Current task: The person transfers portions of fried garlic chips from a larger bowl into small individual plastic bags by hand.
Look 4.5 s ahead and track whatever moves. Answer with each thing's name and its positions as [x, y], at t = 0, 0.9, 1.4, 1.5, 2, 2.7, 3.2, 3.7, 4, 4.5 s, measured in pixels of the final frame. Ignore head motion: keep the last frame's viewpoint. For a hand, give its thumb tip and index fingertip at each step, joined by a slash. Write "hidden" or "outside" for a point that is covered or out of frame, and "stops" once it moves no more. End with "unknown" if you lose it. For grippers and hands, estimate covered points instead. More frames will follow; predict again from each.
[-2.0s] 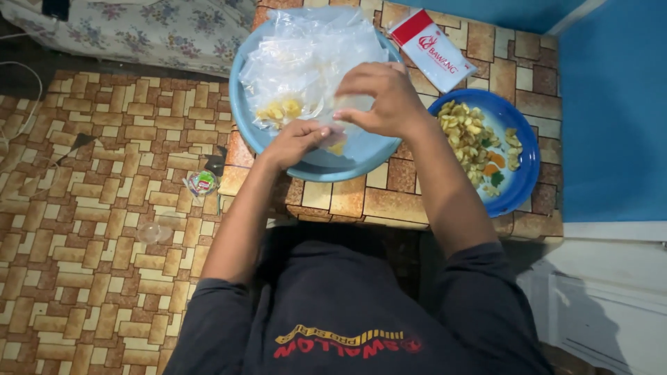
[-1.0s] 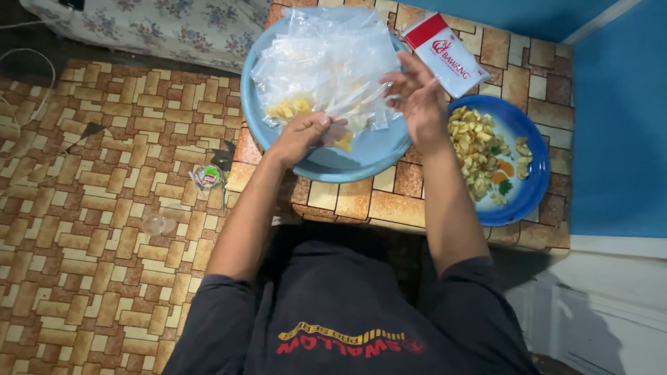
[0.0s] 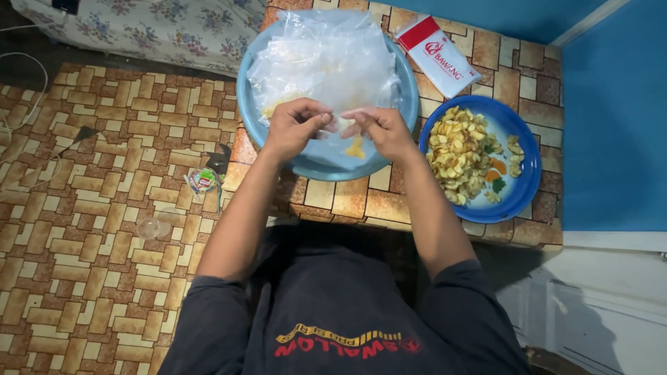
small clear plastic bag with garlic chips: [344, 133] [341, 133] [341, 130] [343, 120] [342, 126] [348, 144] [333, 138] [329, 134] [308, 123] [298, 119]
left hand: [333, 117]/[332, 110] [312, 121]/[325, 118] [326, 117]/[331, 110] [326, 115]/[331, 106] [351, 121]/[341, 101] [352, 148]/[346, 130] [323, 135]/[325, 127] [319, 129]/[319, 120] [300, 120]/[296, 103] [279, 115]/[277, 104]
right hand: [353, 113]/[342, 116] [370, 116]/[355, 115] [354, 124]/[358, 111] [358, 120]/[367, 96] [343, 133]/[364, 88] [374, 103]/[371, 103] [414, 101]/[404, 102] [373, 114]/[368, 107] [406, 135]/[399, 129] [375, 184]/[372, 175]

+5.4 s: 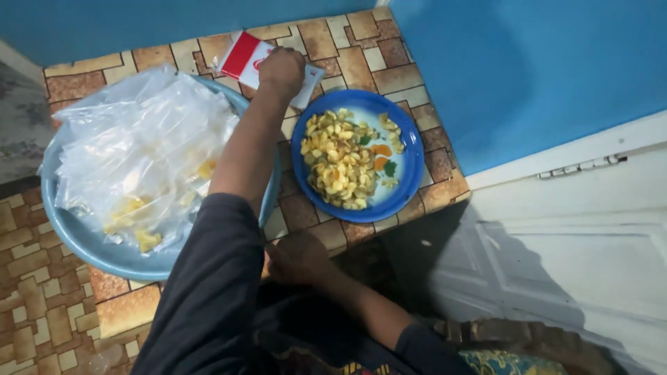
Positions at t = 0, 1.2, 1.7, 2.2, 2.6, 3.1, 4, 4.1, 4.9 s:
small clear plastic bag: hidden [273, 50] [232, 242] [210, 261] [216, 259] [223, 251] [213, 246] [211, 250] [209, 252]
left hand: [297, 69]/[299, 64] [247, 44]/[245, 47] [170, 253]/[176, 244] [144, 289]/[163, 246] [181, 256]/[176, 250] [173, 259]/[168, 254] [164, 262]/[144, 253] [163, 266]/[141, 256] [169, 273]/[148, 262]
right hand: [271, 259]/[272, 250] [277, 254]/[281, 262] [295, 254]/[283, 230] [251, 244]/[249, 221] [241, 243]/[238, 239] [251, 229]/[252, 236] [280, 216]/[263, 215] [278, 223]/[262, 223] [262, 232]/[255, 217]

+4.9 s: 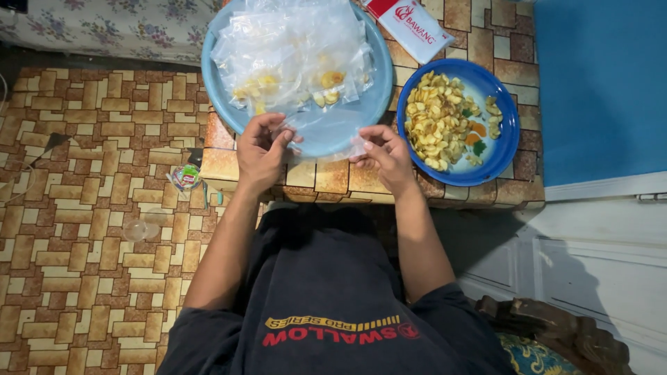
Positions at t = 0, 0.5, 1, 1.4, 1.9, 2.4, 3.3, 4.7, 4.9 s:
small clear plastic bag: [324, 138] [323, 140] [327, 146] [329, 145] [330, 140] [327, 142] [326, 122] [337, 87] [324, 93]
left hand: [297, 133]/[288, 116] [295, 137]/[291, 120] [305, 140]/[296, 115] [315, 138]/[310, 132] [306, 136]/[299, 131] [306, 138]/[300, 131] [286, 109]/[293, 107] [342, 103]/[329, 77] [335, 104]/[320, 84]
right hand: [366, 143]/[361, 131] [355, 146]/[358, 136] [354, 150]/[357, 142] [352, 147]/[354, 142] [364, 141]/[366, 146] [374, 152]/[359, 148] [371, 132]/[362, 107] [371, 81]/[368, 67] [429, 77]/[427, 68]

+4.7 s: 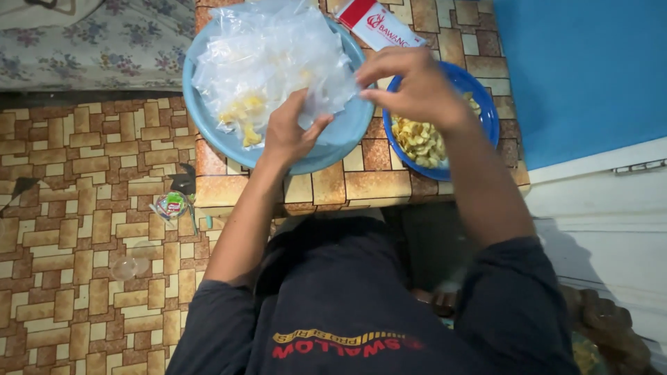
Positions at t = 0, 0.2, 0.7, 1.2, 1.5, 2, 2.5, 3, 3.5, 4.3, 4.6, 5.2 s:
small clear plastic bag: [325, 102] [313, 109] [303, 117] [299, 115] [299, 117] [300, 119] [301, 120] [301, 119] [301, 120] [300, 122] [305, 121] [306, 116]
left hand: [332, 117]/[316, 93] [324, 119]/[307, 101] [315, 119]/[299, 106] [313, 116]/[295, 106] [312, 116]/[295, 109] [312, 117]/[295, 114] [313, 119]/[297, 116] [312, 116]/[298, 116] [313, 118]/[300, 114] [317, 125]/[301, 113] [320, 130]/[305, 109] [321, 128]/[296, 119]
right hand: [361, 95]/[357, 83] [414, 84]/[410, 75] [412, 115]/[407, 111] [403, 118]/[401, 114] [403, 118]/[399, 115] [419, 122]/[408, 120] [420, 133]/[413, 126] [420, 133]/[414, 133] [429, 134]/[418, 129] [312, 110]/[310, 114] [321, 124]/[300, 92] [417, 90]/[407, 80]

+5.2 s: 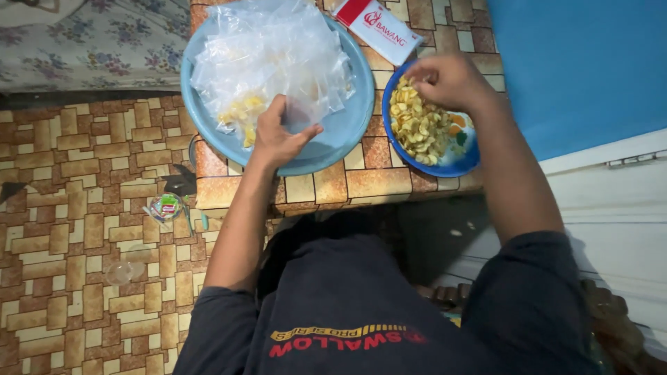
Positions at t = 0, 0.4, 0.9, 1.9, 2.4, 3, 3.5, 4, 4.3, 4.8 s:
pinch of fried garlic chips: hidden hidden hidden hidden hidden [429, 129] [327, 97] hidden hidden hidden
left hand: [320, 127]/[294, 119] [311, 124]/[292, 112] [304, 118]/[295, 102] [303, 117]/[296, 104] [304, 117]/[297, 105] [303, 118]/[296, 104] [304, 118]/[294, 107] [304, 118]/[295, 106] [306, 119]/[298, 108] [309, 124]/[302, 107]
right hand: [415, 87]/[405, 78] [429, 123]/[426, 120] [432, 123]/[424, 119] [427, 138]/[427, 133] [427, 140]/[423, 135] [439, 122]/[424, 124] [331, 93]/[325, 91] [304, 108]/[302, 100] [307, 122]/[300, 86] [331, 120]/[304, 90]

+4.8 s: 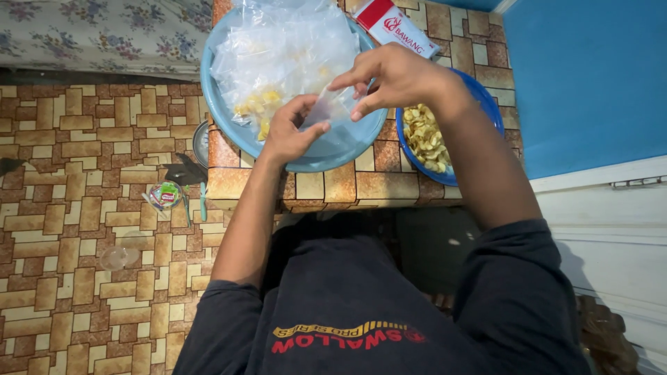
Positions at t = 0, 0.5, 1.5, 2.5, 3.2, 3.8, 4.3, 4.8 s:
small clear plastic bag: [332, 107] [331, 108] [336, 124] [326, 126] [327, 127] [331, 123] [326, 120] [332, 131]
left hand: [328, 122]/[323, 105] [333, 129]/[329, 102] [319, 109]/[332, 109] [314, 105]/[324, 115] [319, 107]/[325, 118] [310, 111]/[314, 112] [306, 113]/[308, 114] [321, 111]/[320, 115]
right hand: [354, 120]/[330, 89] [361, 95]/[343, 88] [436, 111]/[423, 108] [435, 146]/[439, 140] [439, 142]/[439, 139] [363, 91]/[368, 84] [339, 95]/[331, 101] [406, 73]/[390, 62]

